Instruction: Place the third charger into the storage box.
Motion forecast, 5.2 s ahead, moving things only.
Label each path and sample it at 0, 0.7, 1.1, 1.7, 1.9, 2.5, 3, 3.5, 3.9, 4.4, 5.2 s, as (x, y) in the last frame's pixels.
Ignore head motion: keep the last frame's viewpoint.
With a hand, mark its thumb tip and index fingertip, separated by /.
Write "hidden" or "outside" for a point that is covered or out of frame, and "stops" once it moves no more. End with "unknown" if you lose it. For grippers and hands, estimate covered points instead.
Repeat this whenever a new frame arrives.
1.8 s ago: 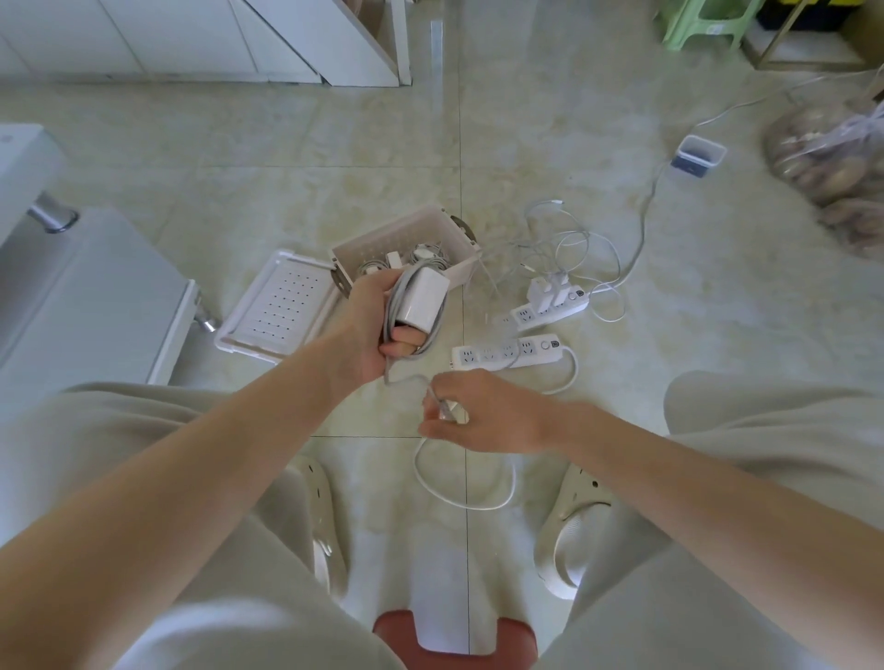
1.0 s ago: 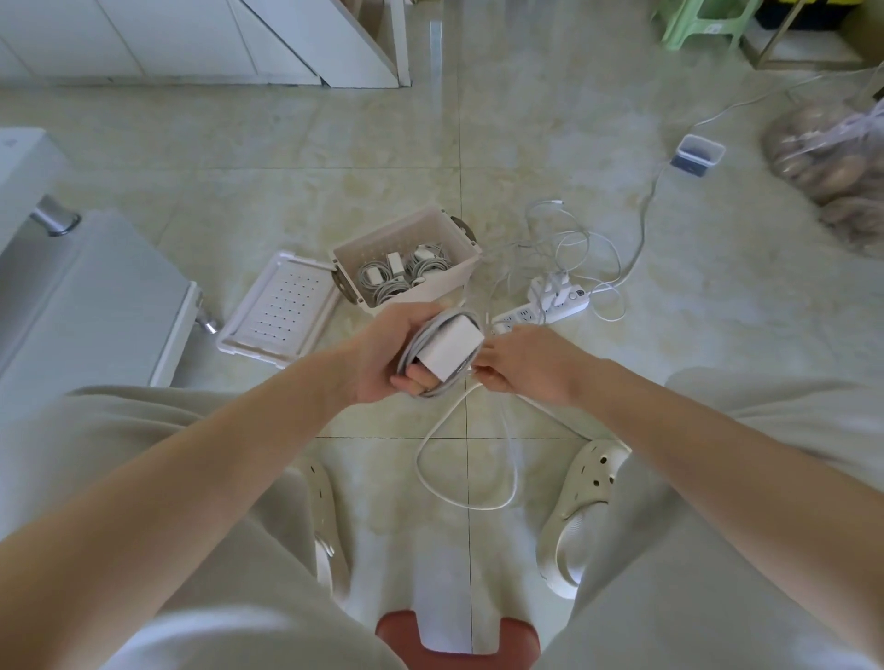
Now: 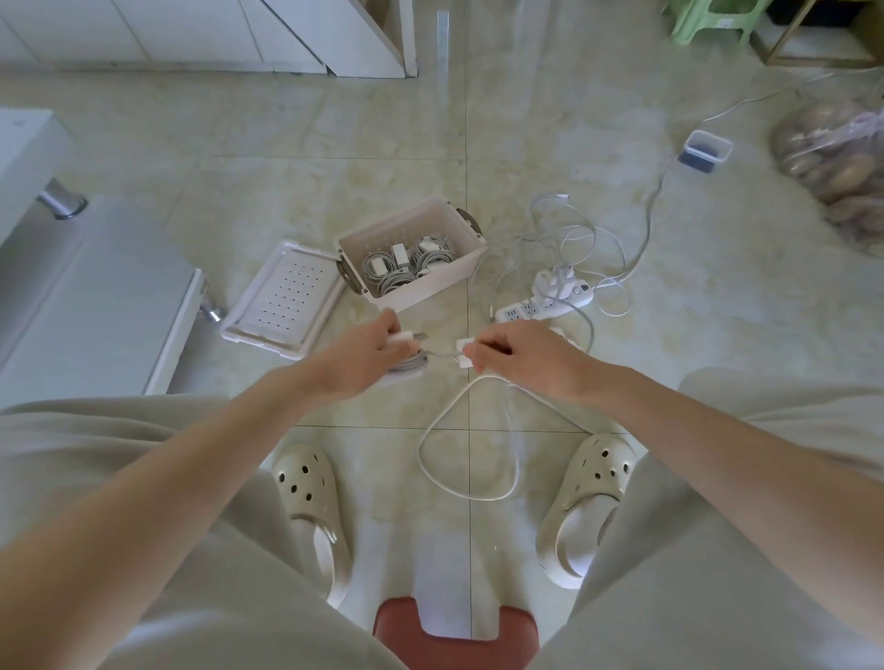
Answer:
small white charger with grey cable: (406, 354) (431, 289) (421, 342) (410, 332) (414, 332) (442, 340) (412, 420) (411, 376) (417, 339) (443, 322) (449, 378)
left hand: (412, 344)/(393, 346) (418, 269)/(448, 277) (438, 302)/(441, 337) (419, 318)/(398, 324) (418, 315)/(401, 332) (447, 307)/(470, 322) (449, 398)/(425, 413) (430, 348)/(410, 361) (419, 308)/(404, 318) (440, 288)/(459, 301) (471, 354)/(460, 368)
right hand: (464, 347)/(485, 376) (451, 388)/(455, 406) (479, 352)/(494, 372) (457, 356)/(457, 385) (446, 383)/(439, 398) (454, 424)/(453, 432) (478, 370)/(485, 388) (472, 356)/(463, 382) (468, 349)/(453, 375) (457, 426)/(436, 424) (462, 387)/(475, 374)

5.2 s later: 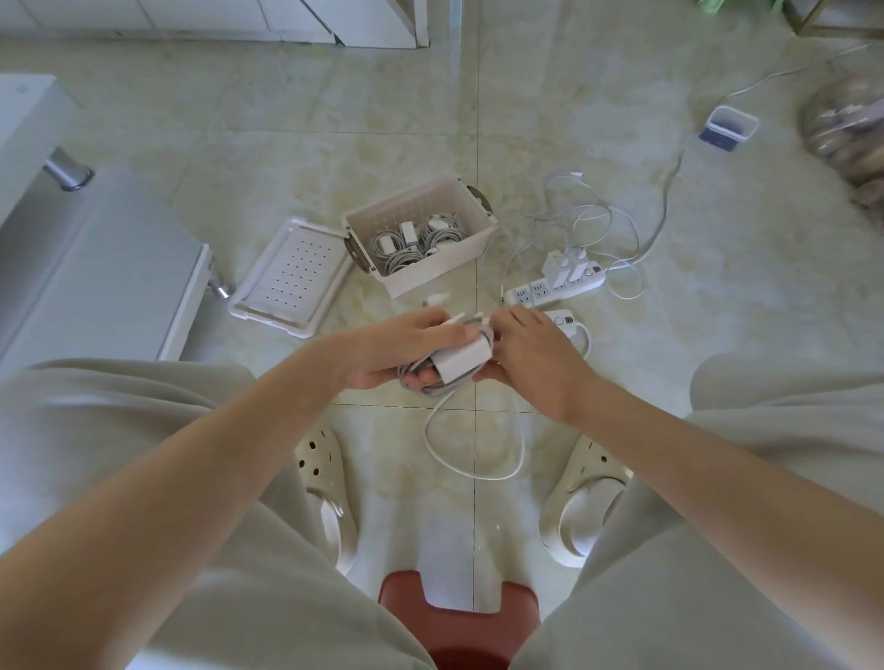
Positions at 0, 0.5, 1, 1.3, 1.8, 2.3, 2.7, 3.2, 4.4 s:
small white charger with grey cable: (457, 356) (420, 323) (400, 304) (401, 293) (484, 304) (496, 315) (481, 356) (463, 327) (468, 316)
left hand: (480, 333)/(469, 347) (447, 351)/(410, 307) (418, 287)/(400, 300) (430, 288)/(400, 292) (514, 331)/(472, 286) (529, 350)/(495, 295) (493, 320)/(496, 338) (457, 298)/(464, 316) (460, 281)/(482, 330)
right hand: (470, 366)/(483, 353) (471, 329)/(474, 341) (464, 350)/(454, 361) (505, 311)/(500, 313) (473, 356)/(462, 341) (505, 295)/(470, 306) (492, 305)/(491, 324) (506, 332)/(493, 329) (474, 349)/(470, 352)

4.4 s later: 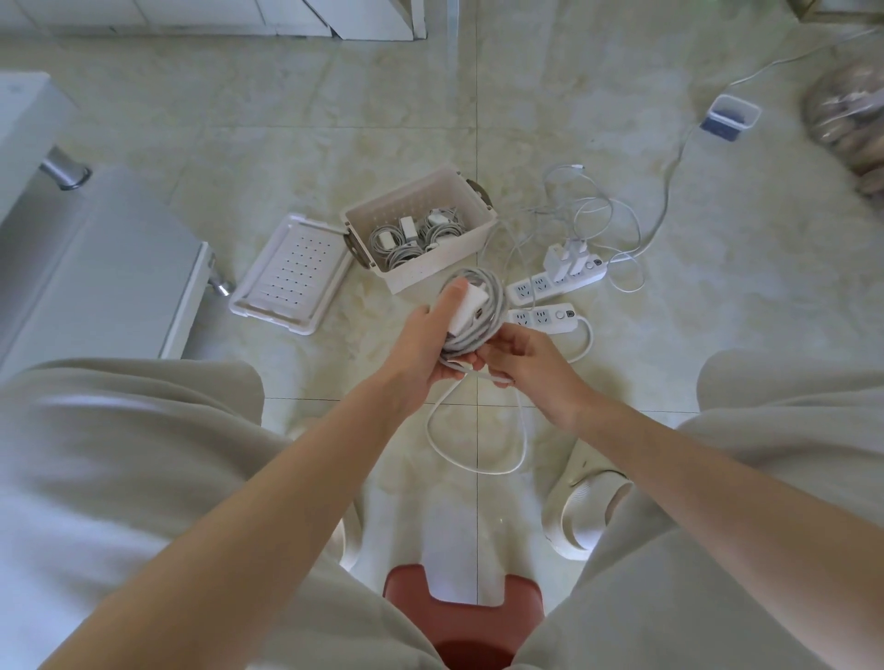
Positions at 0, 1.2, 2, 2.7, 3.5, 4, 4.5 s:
small white charger with grey cable: (470, 311) (467, 318) (460, 323) (472, 332) (473, 330) (455, 314) (456, 336)
left hand: (461, 276)/(483, 325) (481, 302)/(444, 321) (457, 296)/(443, 320) (464, 307)/(492, 344) (471, 304)/(448, 333) (451, 287)/(432, 311) (465, 307)/(453, 341)
right hand: (475, 344)/(471, 347) (472, 334)/(486, 333) (510, 325)/(488, 322) (482, 352)/(485, 343) (481, 329)/(502, 321) (475, 332)/(445, 342) (463, 318)/(464, 312)

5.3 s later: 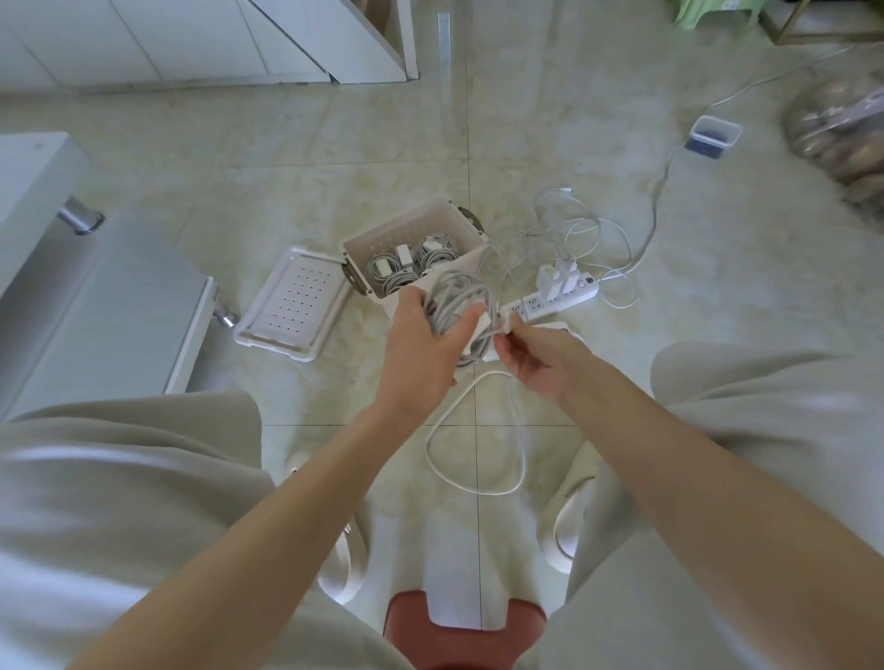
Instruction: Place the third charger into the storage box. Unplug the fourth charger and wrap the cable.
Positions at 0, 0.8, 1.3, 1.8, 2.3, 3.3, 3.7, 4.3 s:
small white charger with grey cable: (464, 315) (463, 305) (452, 231) (429, 233) (409, 241) (421, 236) stops
left hand: (477, 302)/(443, 304) (455, 281)/(447, 300) (459, 257)/(446, 243) (416, 287)/(418, 273) (411, 296)/(417, 283) (408, 290)/(418, 275) (505, 305)/(505, 294) (486, 274)/(492, 270)
right hand: (504, 316)/(502, 324) (448, 320)/(463, 297) (431, 229)/(443, 248) (414, 227)/(434, 236) (403, 253)/(410, 221) (458, 234)/(452, 234) (556, 249)/(540, 241) (553, 279)/(539, 279)

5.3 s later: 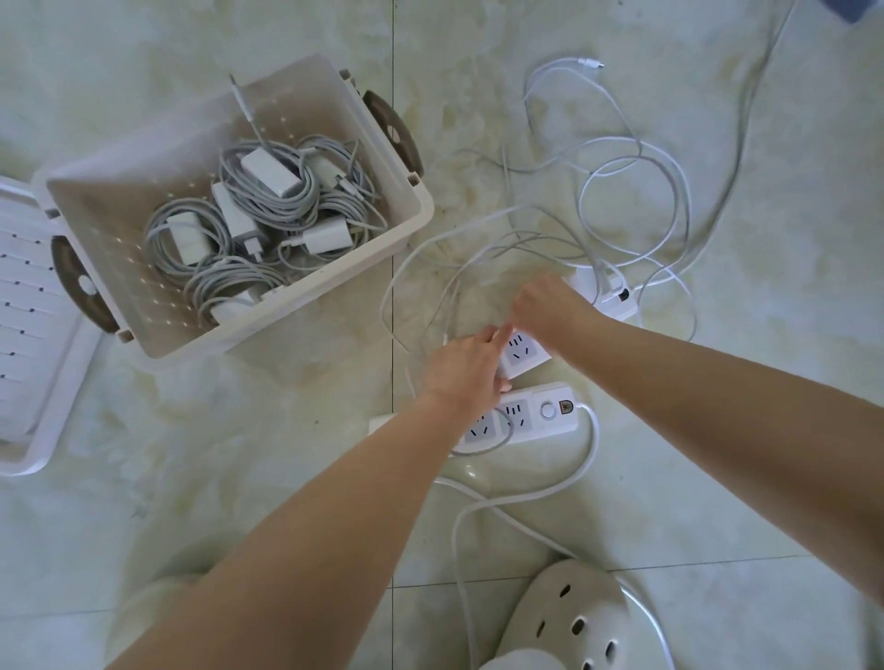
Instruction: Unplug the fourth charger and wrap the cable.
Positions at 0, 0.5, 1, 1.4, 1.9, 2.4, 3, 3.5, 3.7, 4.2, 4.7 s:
large white charger with cable: (550, 304) (581, 286) (556, 274) (537, 411) hidden hidden hidden hidden hidden hidden hidden
left hand: (507, 373)/(510, 315) (494, 372)/(503, 320) (547, 284)/(579, 291) (570, 392)/(613, 334) unknown
right hand: (547, 308)/(549, 316) (593, 292)/(561, 292) (543, 332)/(575, 197) (443, 559)/(498, 364) unknown

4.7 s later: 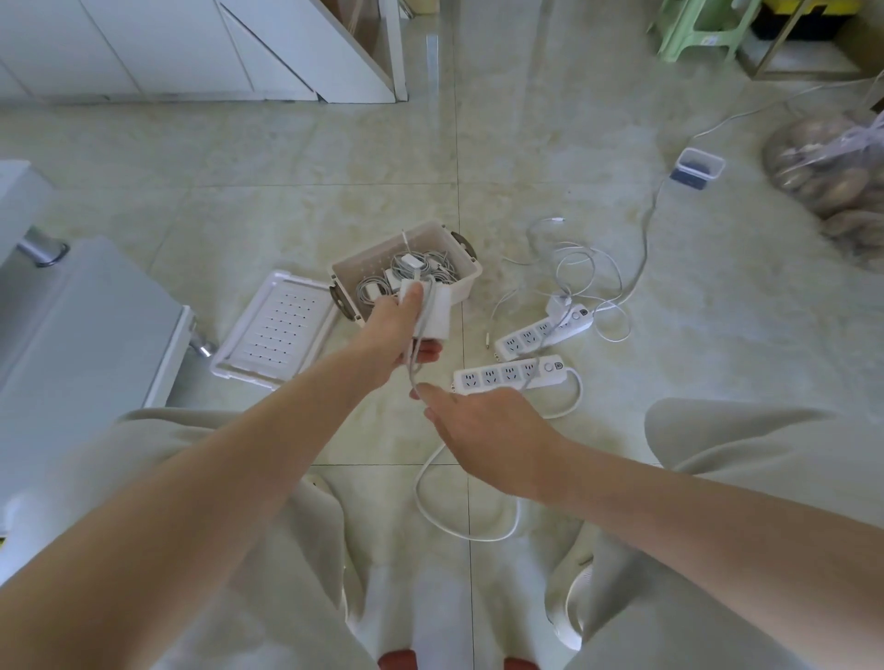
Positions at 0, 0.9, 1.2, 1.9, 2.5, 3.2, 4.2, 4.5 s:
large white charger with cable: (428, 309) (443, 356) (402, 315) (427, 282) (437, 346) (428, 303) (421, 352) (431, 317)
left hand: (418, 282)/(422, 312) (467, 329)/(427, 338) (413, 304)/(377, 296) (409, 268)/(443, 278) (454, 306)/(428, 322) (431, 272)/(410, 295) (435, 316)/(417, 336) (435, 300)/(415, 293)
right hand: (436, 417)/(426, 402) (492, 317)/(516, 334) (489, 304)/(523, 324) (435, 402)/(420, 386) (504, 308)/(508, 320) (455, 360)/(453, 355) (501, 325)/(519, 342) (485, 318)/(491, 334)

